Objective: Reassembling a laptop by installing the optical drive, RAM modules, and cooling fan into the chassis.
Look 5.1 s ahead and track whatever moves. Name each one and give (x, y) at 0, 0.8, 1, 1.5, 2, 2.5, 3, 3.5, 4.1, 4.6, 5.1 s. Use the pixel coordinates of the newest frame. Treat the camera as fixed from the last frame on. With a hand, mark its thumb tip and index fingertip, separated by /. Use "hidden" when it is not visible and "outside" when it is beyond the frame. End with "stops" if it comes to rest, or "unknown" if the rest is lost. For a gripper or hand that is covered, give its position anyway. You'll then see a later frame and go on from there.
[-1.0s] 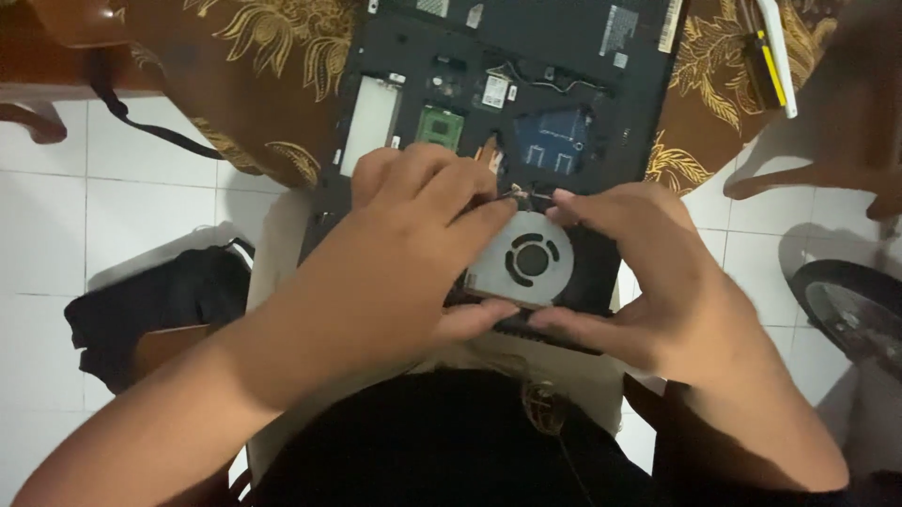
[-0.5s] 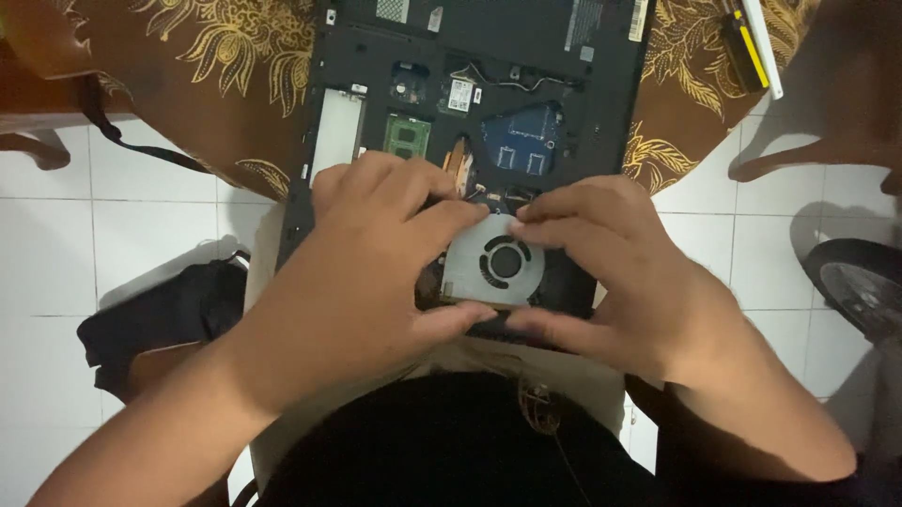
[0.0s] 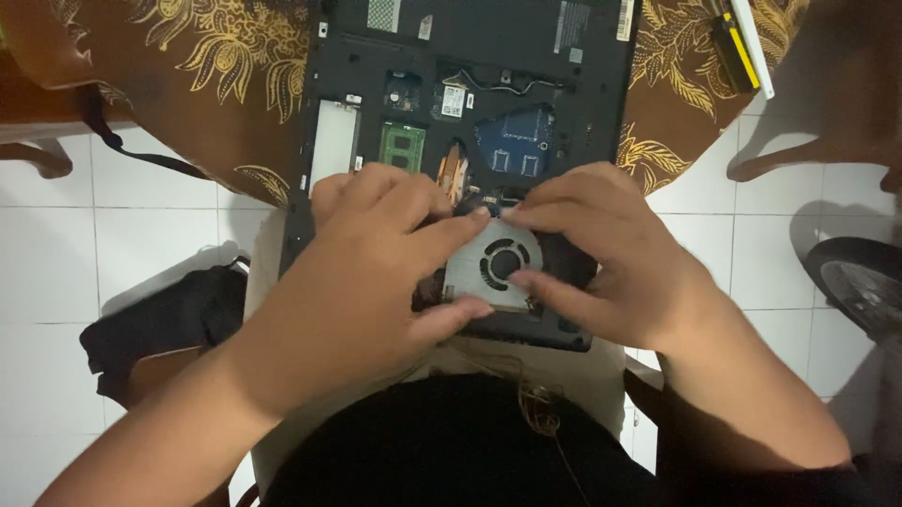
left hand: (485, 322)/(481, 223) (460, 307)/(454, 244) (465, 303)/(459, 254) (436, 338)/(432, 212) (433, 344)/(430, 212) (433, 339)/(443, 230) (435, 261)/(448, 246) (447, 280)/(463, 262) (444, 284)/(457, 264) (442, 282)/(453, 258) (437, 279)/(449, 259)
right hand: (515, 288)/(511, 223) (536, 238)/(507, 218) (517, 253)/(501, 216) (462, 321)/(460, 237) (473, 298)/(452, 251) (499, 307)/(477, 255) (500, 352)/(507, 251) (545, 259)/(516, 222) (524, 209)/(486, 199) (485, 213)/(478, 195) (497, 202)/(492, 200)

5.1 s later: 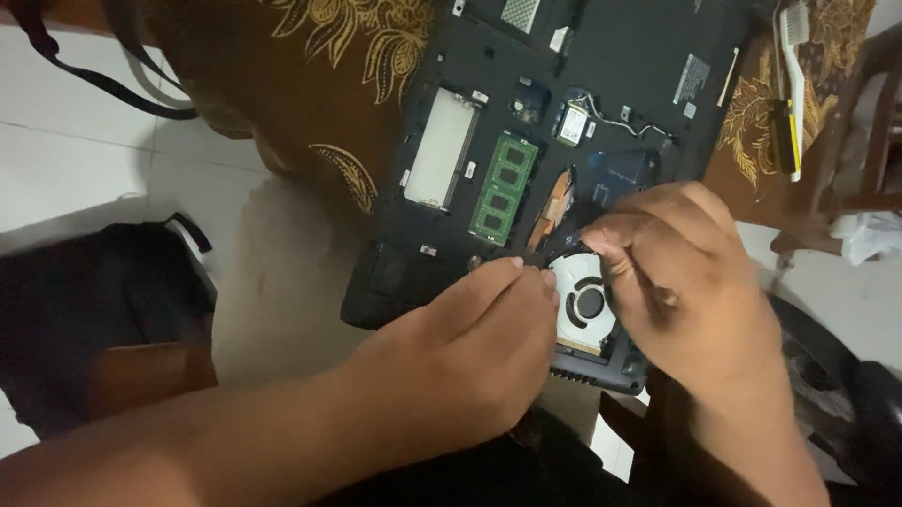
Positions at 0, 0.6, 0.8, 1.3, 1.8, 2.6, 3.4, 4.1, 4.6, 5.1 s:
left hand: (547, 319)/(552, 296) (542, 306)/(539, 300) (530, 317)/(509, 333) (536, 311)/(522, 313) (536, 314)/(541, 294) (526, 319)/(539, 299) (525, 326)/(522, 317) (528, 315)/(501, 319) (521, 316)/(493, 344) (542, 303)/(507, 331)
right hand: (595, 242)/(593, 239) (597, 252)/(584, 240) (599, 249)/(593, 244) (612, 236)/(593, 236) (588, 247)/(595, 243) (596, 227)/(587, 239) (592, 223)/(593, 237) (602, 227)/(597, 245) (611, 242)/(607, 236) (642, 246)/(630, 233)

